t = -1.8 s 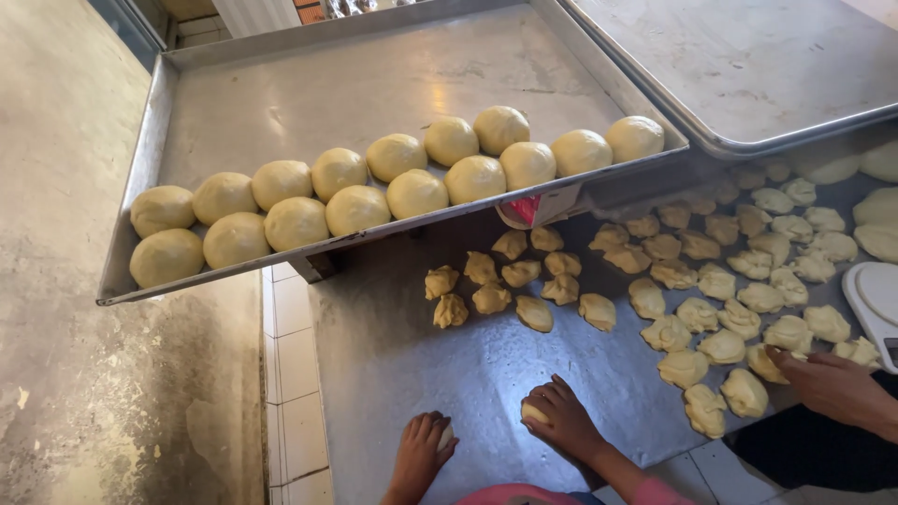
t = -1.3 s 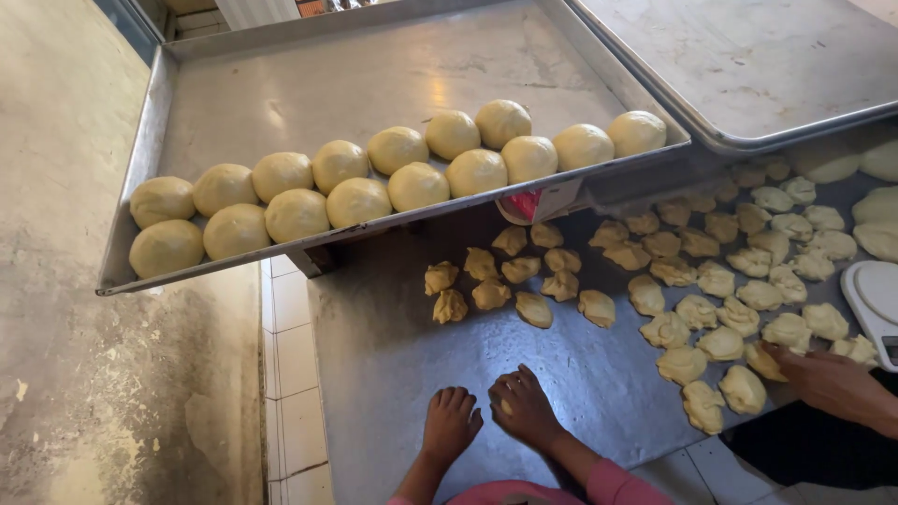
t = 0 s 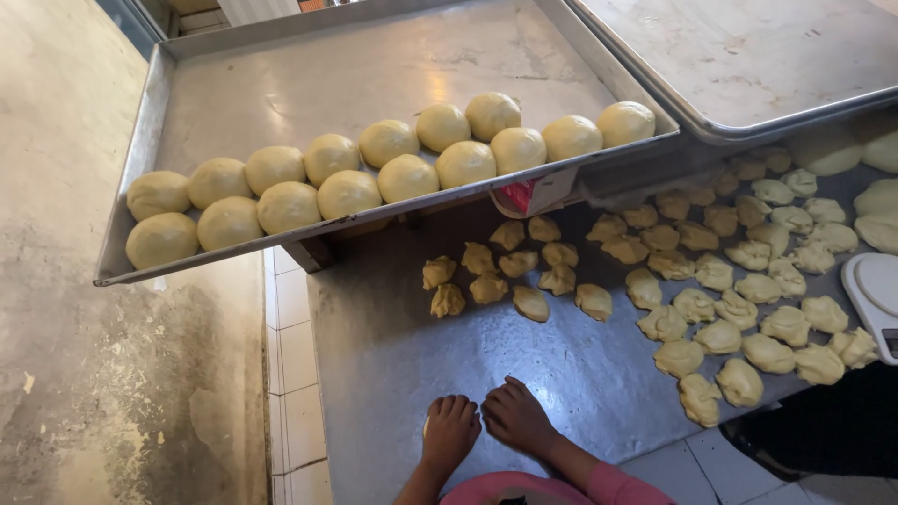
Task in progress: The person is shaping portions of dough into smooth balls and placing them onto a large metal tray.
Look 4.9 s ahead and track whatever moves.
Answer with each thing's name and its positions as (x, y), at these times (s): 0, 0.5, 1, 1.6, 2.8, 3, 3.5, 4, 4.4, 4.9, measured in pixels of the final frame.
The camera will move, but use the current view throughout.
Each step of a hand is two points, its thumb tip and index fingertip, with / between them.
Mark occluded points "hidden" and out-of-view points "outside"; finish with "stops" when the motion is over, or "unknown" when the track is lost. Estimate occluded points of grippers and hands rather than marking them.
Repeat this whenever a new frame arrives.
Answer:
dough ball: (441, 422) (440, 422) (439, 421) (441, 404) (442, 407) (442, 408) (446, 412) (450, 416) (457, 397) (592, 49)
dough ball: hidden hidden (534, 395) (524, 384) (520, 388) (520, 389) (520, 397) (520, 404) (528, 375) (645, 38)
left hand: (473, 415)/(472, 407) (471, 453)/(465, 447) (451, 425)/(448, 409) (464, 400)/(457, 389) (481, 407)/(478, 403) (454, 409)/(449, 396) (477, 403)/(477, 397) (470, 438)/(467, 402) (459, 401)/(468, 386) (611, 50)/(589, 40)
right hand: (487, 418)/(485, 408) (513, 449)/(515, 436) (529, 405)/(525, 383) (511, 389)/(514, 375) (484, 413)/(487, 406) (511, 394)/(514, 392) (482, 407)/(482, 397) (515, 424)/(512, 395) (528, 379)/(518, 370) (633, 47)/(641, 2)

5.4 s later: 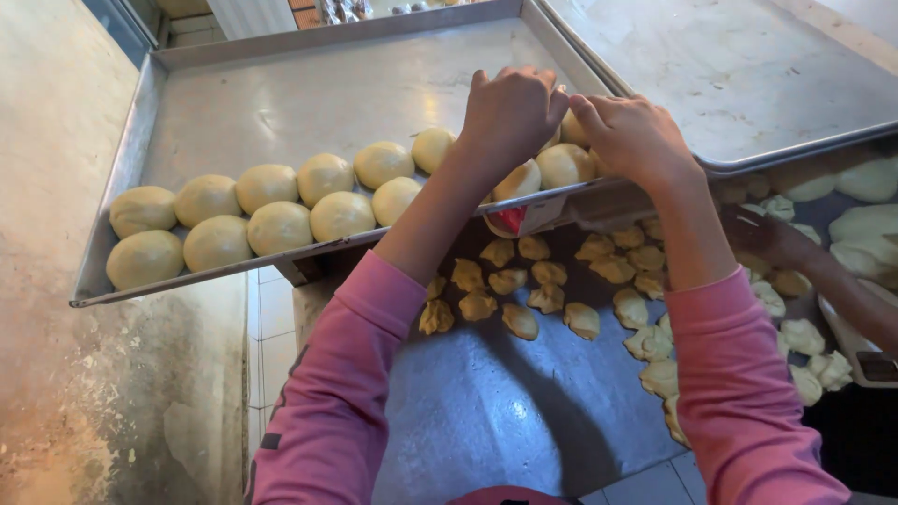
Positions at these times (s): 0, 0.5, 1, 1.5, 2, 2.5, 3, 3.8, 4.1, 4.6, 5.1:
dough ball: (540, 132) (521, 129) stops
dough portion: (435, 317) (435, 317) (427, 314) (392, 350) (412, 452) (399, 459) (414, 415) (408, 415) (424, 463) (405, 425) (426, 415)
dough portion: (582, 320) (582, 320) (568, 313) (602, 313) (504, 440) (537, 426) (517, 395) (512, 393) (519, 428) (527, 396) (496, 409)
left hand: (558, 90)/(542, 96) (521, 360)/(532, 339) (435, 325)/(435, 307) (376, 364)/(384, 327) (456, 457)/(449, 435) (409, 469)/(409, 448) (433, 414)/(426, 397) (424, 419)/(411, 394) (434, 479)/(438, 451) (418, 428)/(413, 407) (461, 409)/(459, 393)
right hand: (581, 98)/(580, 117) (617, 231)/(617, 214) (558, 318)/(559, 308) (605, 317)/(597, 299) (486, 454)/(481, 436) (542, 433)/(531, 415) (500, 398)/(507, 382) (501, 392)/(503, 380) (514, 464)/(507, 449) (519, 403)/(521, 380) (478, 411)/(476, 400)

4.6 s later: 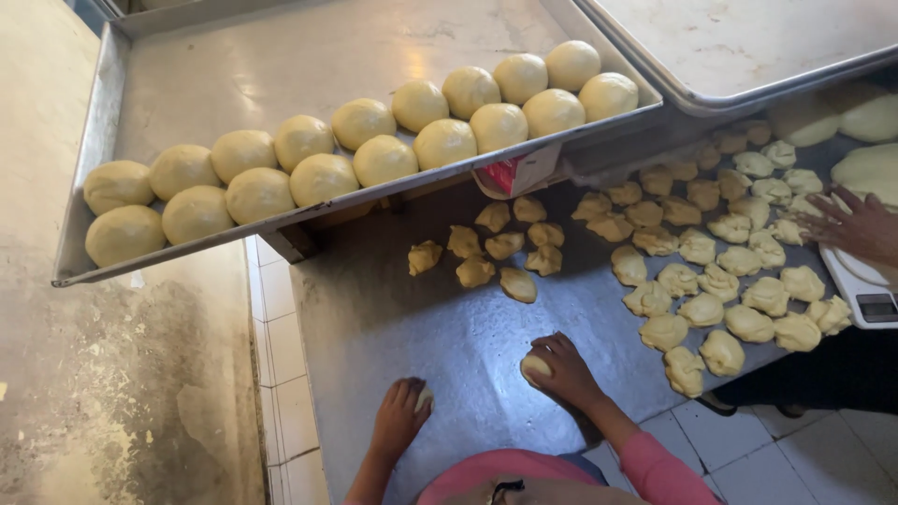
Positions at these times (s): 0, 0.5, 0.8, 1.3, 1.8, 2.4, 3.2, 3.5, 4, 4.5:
dough portion: (417, 400) (437, 389) (424, 412) (431, 394) (432, 428) (434, 432) (441, 425) (424, 387) (432, 410) (416, 419)
dough portion: (537, 368) (506, 381) (540, 383) (514, 380) (510, 408) (529, 415) (516, 410) (518, 363) (503, 393) (536, 390)
left hand: (430, 403)/(424, 383) (472, 383)/(470, 368) (436, 422)/(435, 399) (460, 396)/(448, 373) (470, 433)/(465, 415) (458, 455)/(455, 432) (477, 441)/(476, 424) (452, 387)/(438, 369) (470, 407)/(466, 390) (425, 437)/(424, 413)
right hand: (530, 375)/(531, 352) (489, 384)/(487, 373) (542, 392)/(530, 372) (498, 387)/(501, 373) (488, 428)/(486, 417) (512, 445)/(512, 431) (497, 427)/(496, 413) (504, 371)/(509, 357) (483, 402)/(485, 389) (530, 422)/(525, 390)

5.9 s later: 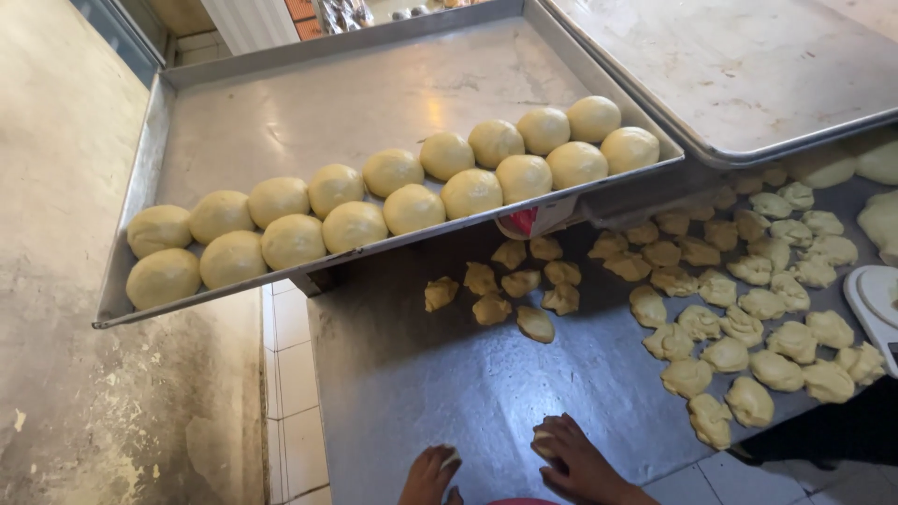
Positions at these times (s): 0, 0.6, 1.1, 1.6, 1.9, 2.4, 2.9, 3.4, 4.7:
dough portion: (443, 460) (434, 450) (452, 413) (450, 451) (437, 423) (452, 440) (441, 452) (443, 401) (446, 438)
dough portion: (549, 443) (545, 411) (529, 389) (517, 446) (521, 408) (517, 426) (543, 430) (512, 391) (522, 415)
left hand: (457, 487)/(460, 461) (448, 451)/(446, 436) (469, 408)/(466, 398) (486, 458)/(488, 449) (455, 423)/(445, 407) (489, 437)/(489, 425) (455, 463)/(454, 445) (466, 398)/(460, 388) (486, 432)/(483, 426)
right hand: (544, 474)/(535, 451) (542, 412)/(537, 396) (511, 396)/(518, 383) (501, 464)/(497, 450) (504, 418)/(512, 401) (497, 431)/(496, 424) (541, 452)/(532, 426) (494, 392)/(497, 388) (498, 421)/(500, 414)

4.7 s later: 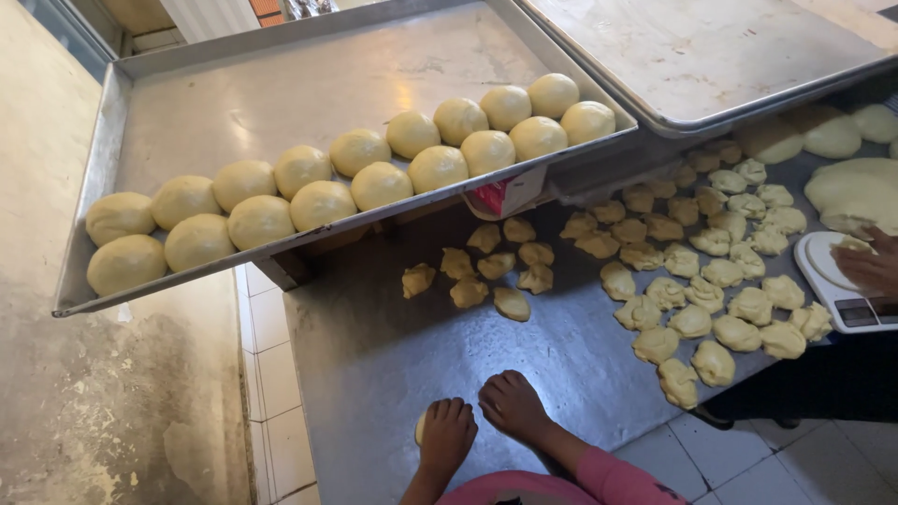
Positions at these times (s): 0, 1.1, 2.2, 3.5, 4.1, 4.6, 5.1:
dough portion: (431, 426) (415, 433) (430, 436) (423, 449) (418, 431) (428, 408) (421, 437)
dough portion: (504, 398) (536, 391) (504, 420) (525, 423) (529, 400) (505, 388) (514, 407)
left hand: (470, 419)/(466, 413) (432, 431)/(426, 416) (477, 440)/(470, 430) (455, 473)/(447, 456) (430, 438)/(428, 419) (448, 399)/(445, 391) (434, 456)/(442, 419)
right hand: (481, 405)/(482, 399) (529, 400)/(526, 383) (482, 430)/(482, 421) (518, 454)/(512, 439) (522, 412)/(519, 395) (493, 391)/(496, 386) (507, 410)/(501, 397)

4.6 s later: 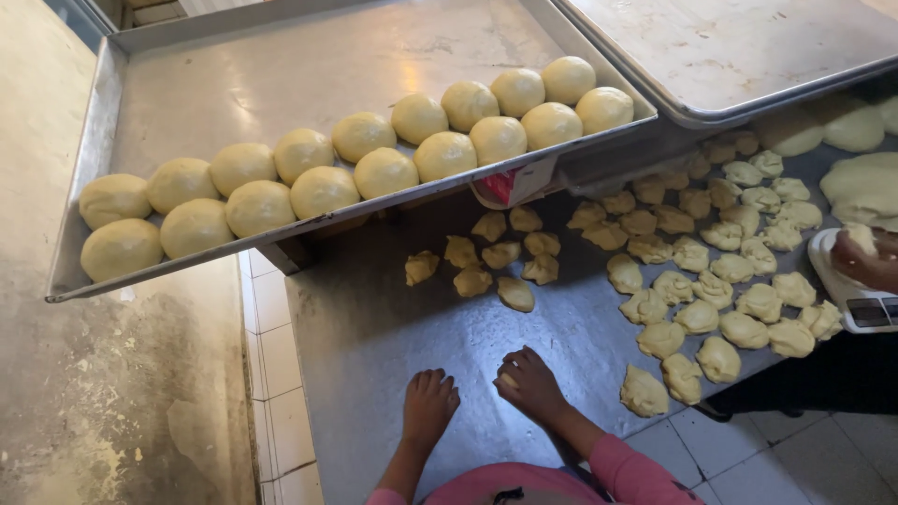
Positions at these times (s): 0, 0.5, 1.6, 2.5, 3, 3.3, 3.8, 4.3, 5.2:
dough portion: (432, 396) (425, 424) (431, 357) (517, 71) (506, 62) stops
dough portion: (511, 379) (519, 398) (557, 57) (560, 50) (551, 48) stops
lumpy dough piece: (421, 267) (421, 267) (421, 267) (421, 267) (421, 267) (421, 267) (423, 260) (409, 347) (415, 407)
oval dough piece: (515, 293) (515, 293) (515, 293) (515, 293) (515, 293) (513, 288) (510, 280) (557, 323) (554, 372)
left hand: (453, 389)/(450, 381) (438, 444)/(447, 408) (422, 380)/(447, 333) (544, 44)/(518, 53) (535, 28)/(522, 44) (593, 260)/(610, 238) (456, 260)/(439, 249) (397, 347)/(405, 319) (425, 423)/(422, 400)
right hand: (499, 382)/(502, 378) (512, 401)/(506, 388) (552, 44)/(549, 37) (547, 57)/(543, 30) (606, 119)/(599, 104) (534, 251)/(535, 250) (506, 284)/(500, 276) (567, 341)/(560, 319) (555, 368)/(550, 355)

